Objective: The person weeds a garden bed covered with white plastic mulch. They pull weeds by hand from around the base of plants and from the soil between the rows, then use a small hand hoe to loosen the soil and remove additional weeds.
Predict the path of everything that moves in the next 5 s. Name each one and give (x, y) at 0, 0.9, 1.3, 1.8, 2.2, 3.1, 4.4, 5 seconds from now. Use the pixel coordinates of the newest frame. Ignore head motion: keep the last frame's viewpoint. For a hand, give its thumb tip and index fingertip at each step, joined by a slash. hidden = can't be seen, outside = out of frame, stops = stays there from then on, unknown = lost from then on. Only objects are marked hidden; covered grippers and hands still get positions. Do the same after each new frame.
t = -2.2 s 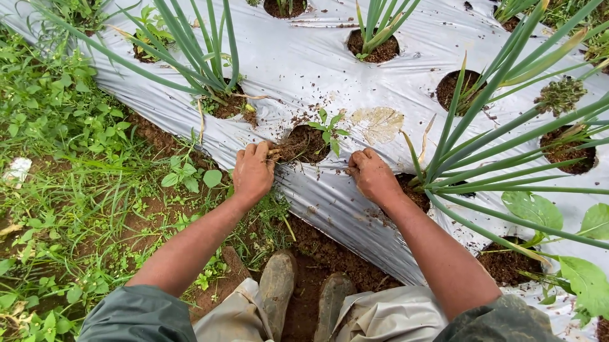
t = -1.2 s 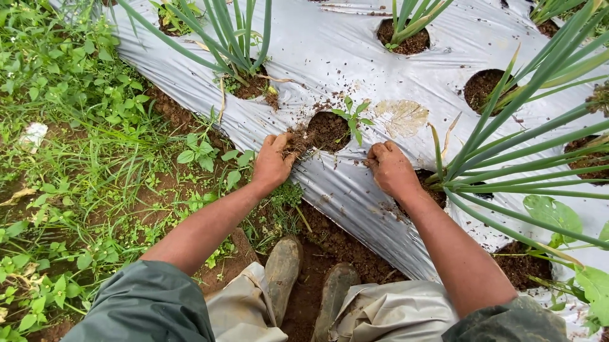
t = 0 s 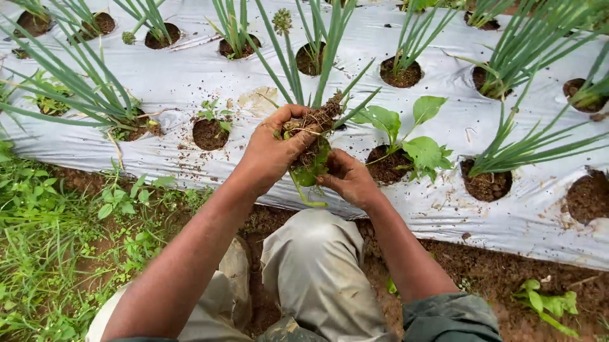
leafy weed clump with soil-covered roots: (310, 141) (502, 304) (490, 319) (477, 314) (477, 314) hidden hidden hidden
left hand: (322, 130)/(318, 116) (514, 308)/(499, 287) (460, 330)/(480, 318) outside/(451, 324) (458, 327)/(448, 320) (160, 275)/(170, 270) (152, 257)/(152, 246) (153, 258)/(154, 247)
right hand: (314, 179)/(313, 159) (526, 334)/(508, 319) (507, 341)/outside (533, 326)/(548, 323) (484, 295)/(486, 293) (303, 169)/(294, 161) (217, 199)/(222, 198) (242, 198)/(240, 199)

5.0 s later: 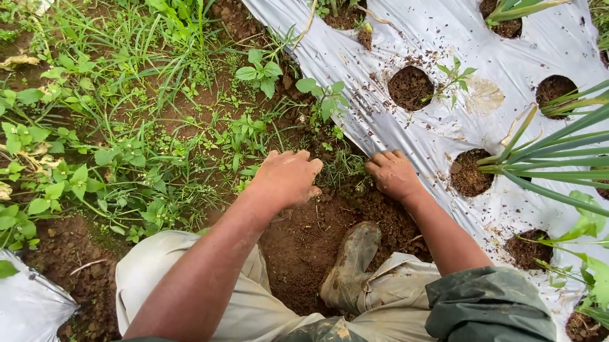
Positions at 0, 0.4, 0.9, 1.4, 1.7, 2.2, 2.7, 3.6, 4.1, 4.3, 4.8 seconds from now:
tuft of fine-leaved weeds: (344, 166) (344, 166) (344, 166) (344, 166) (344, 166) (344, 166) (344, 166) (344, 166) (322, 180) (323, 186) (334, 213)
left hand: (319, 192)/(314, 174) (313, 190)/(307, 173) (309, 184)/(304, 170) (319, 186)/(314, 172) (317, 185)/(310, 172) (316, 185)/(310, 170) (312, 184)/(305, 169) (318, 183)/(314, 170) (315, 185)/(311, 171) (317, 182)/(313, 169) (308, 168)/(301, 156)
right hand: (374, 169)/(371, 168) (344, 141)/(333, 138) (342, 141)/(345, 143) (382, 180)/(380, 182) (354, 163)/(350, 153) (340, 161)/(340, 161) (354, 165)/(357, 167) (371, 203)/(366, 198) (333, 172)/(331, 169) (333, 182)/(331, 180) (352, 205)/(353, 214)

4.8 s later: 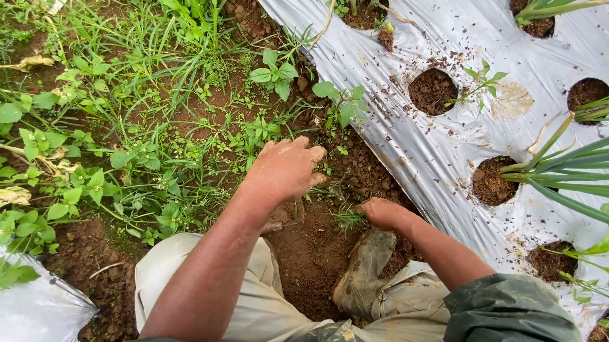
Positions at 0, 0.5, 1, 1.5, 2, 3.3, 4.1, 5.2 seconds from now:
tuft of fine-leaved weeds: (348, 218) (378, 183) (335, 164) (332, 115) (309, 118) (301, 134) (310, 139) (336, 196)
left hand: (325, 177)/(317, 163) (328, 177)/(319, 161) (322, 176)/(314, 158) (321, 173)/(314, 155) (320, 172)/(310, 155) (285, 173)/(281, 148) (282, 174)/(274, 146) (319, 179)/(316, 151)
right hand: (365, 209)/(366, 217) (400, 196)/(385, 183) (347, 161)/(344, 158) (359, 126)/(356, 123) (331, 126)/(333, 125) (338, 133)/(339, 133) (342, 134)/(341, 135) (330, 196)/(329, 191)

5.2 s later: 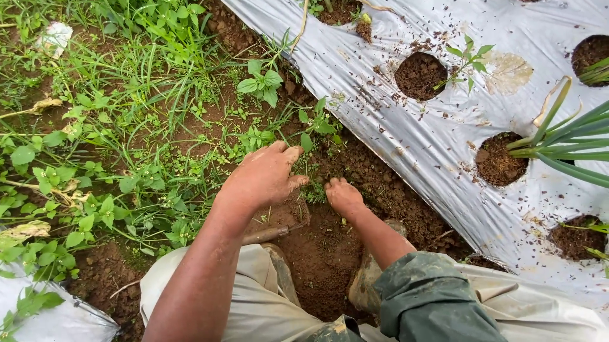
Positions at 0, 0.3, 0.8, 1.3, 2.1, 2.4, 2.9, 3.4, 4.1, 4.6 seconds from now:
tuft of fine-leaved weeds: (317, 193) (322, 229) (330, 164) (313, 177) (321, 190) (321, 193) (318, 234) outside outside outside
left hand: (304, 178)/(300, 151) (309, 177)/(304, 148) (308, 179)/(303, 151) (312, 176)/(305, 151) (315, 176)/(308, 151) (318, 178)/(313, 150) (320, 175)/(309, 148) (341, 182)/(333, 152) (375, 205)/(374, 185) (400, 231)/(396, 207)
right hand: (334, 194)/(332, 189) (340, 221)/(334, 220) (347, 162)/(343, 158) (327, 174)/(327, 168) (344, 188)/(343, 184) (336, 191)/(343, 190) (336, 224)/(331, 223) outside outside outside

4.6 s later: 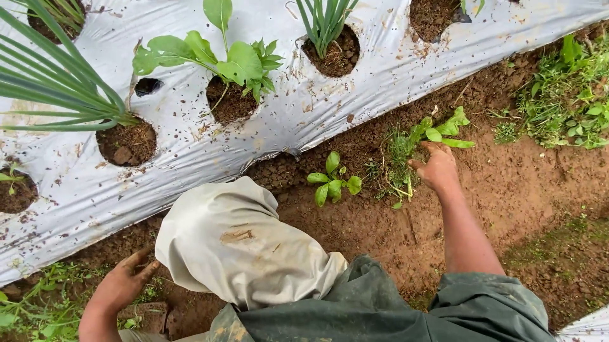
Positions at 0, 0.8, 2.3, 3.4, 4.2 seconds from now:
small hand hoe with wooden handle: (157, 318) (157, 318) (183, 331) (166, 292) (172, 278)
left hand: (158, 263)/(150, 246) (89, 324)/(78, 302) outside outside (37, 330)/(27, 321)
right hand: (405, 164)/(420, 145) (252, 180)/(253, 165) outside (142, 324)/(172, 288) (150, 301)/(167, 288)

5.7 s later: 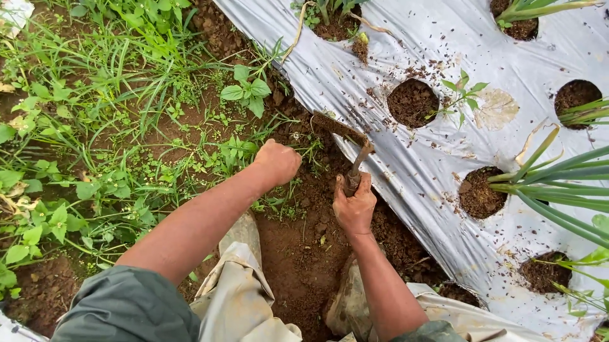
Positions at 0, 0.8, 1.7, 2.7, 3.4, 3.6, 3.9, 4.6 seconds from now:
small hand hoe with wooden handle: (356, 163) (349, 159) (345, 163) (345, 170) (329, 127) (313, 124) (311, 121) (312, 134)
left hand: (292, 162)/(290, 165) (295, 169)/(290, 173) (284, 205)/(274, 212) (270, 207)/(263, 212) (255, 205)/(253, 210) (251, 203)/(248, 208) (253, 206)/(248, 210) (257, 206)/(252, 209)
right hand: (339, 183)/(346, 184) (331, 189)/(339, 175) (335, 188)/(349, 173) (337, 195)/(353, 182) (304, 152)/(326, 143) (299, 150)/(322, 134) (307, 146)/(324, 130) (318, 159)/(326, 138)

